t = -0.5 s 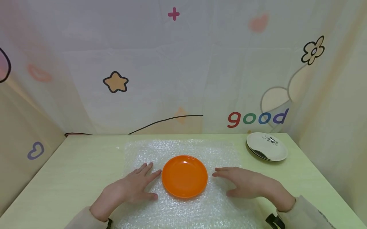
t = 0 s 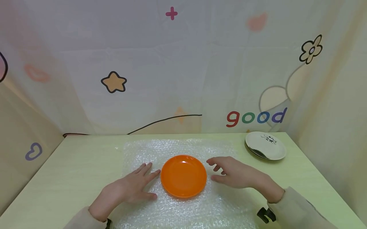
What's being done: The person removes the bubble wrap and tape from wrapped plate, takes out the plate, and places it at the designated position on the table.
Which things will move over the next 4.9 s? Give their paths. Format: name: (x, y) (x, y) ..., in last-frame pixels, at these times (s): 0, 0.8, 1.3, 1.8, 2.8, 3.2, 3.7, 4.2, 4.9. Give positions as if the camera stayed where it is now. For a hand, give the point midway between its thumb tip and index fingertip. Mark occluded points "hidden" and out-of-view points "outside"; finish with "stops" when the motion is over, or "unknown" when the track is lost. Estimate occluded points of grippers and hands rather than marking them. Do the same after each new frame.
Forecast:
orange plate: (183, 176) (183, 176) (184, 176) (184, 176) (185, 176) (190, 171) (199, 164) (207, 158) (221, 150)
right hand: (209, 167) (201, 163) (199, 163) (199, 162) (202, 162) (208, 159) (216, 155) (225, 152) (238, 148)

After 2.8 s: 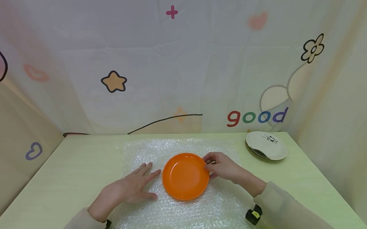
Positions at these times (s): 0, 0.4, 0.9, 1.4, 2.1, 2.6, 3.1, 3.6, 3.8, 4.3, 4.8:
orange plate: (186, 176) (190, 171) (199, 164) (208, 158) (222, 150) (231, 146) (238, 144) (247, 142) (252, 141) (260, 141) (267, 142)
right hand: (203, 162) (208, 159) (217, 155) (225, 152) (239, 148) (246, 147) (251, 145) (261, 145) (265, 145) (271, 147) (279, 147)

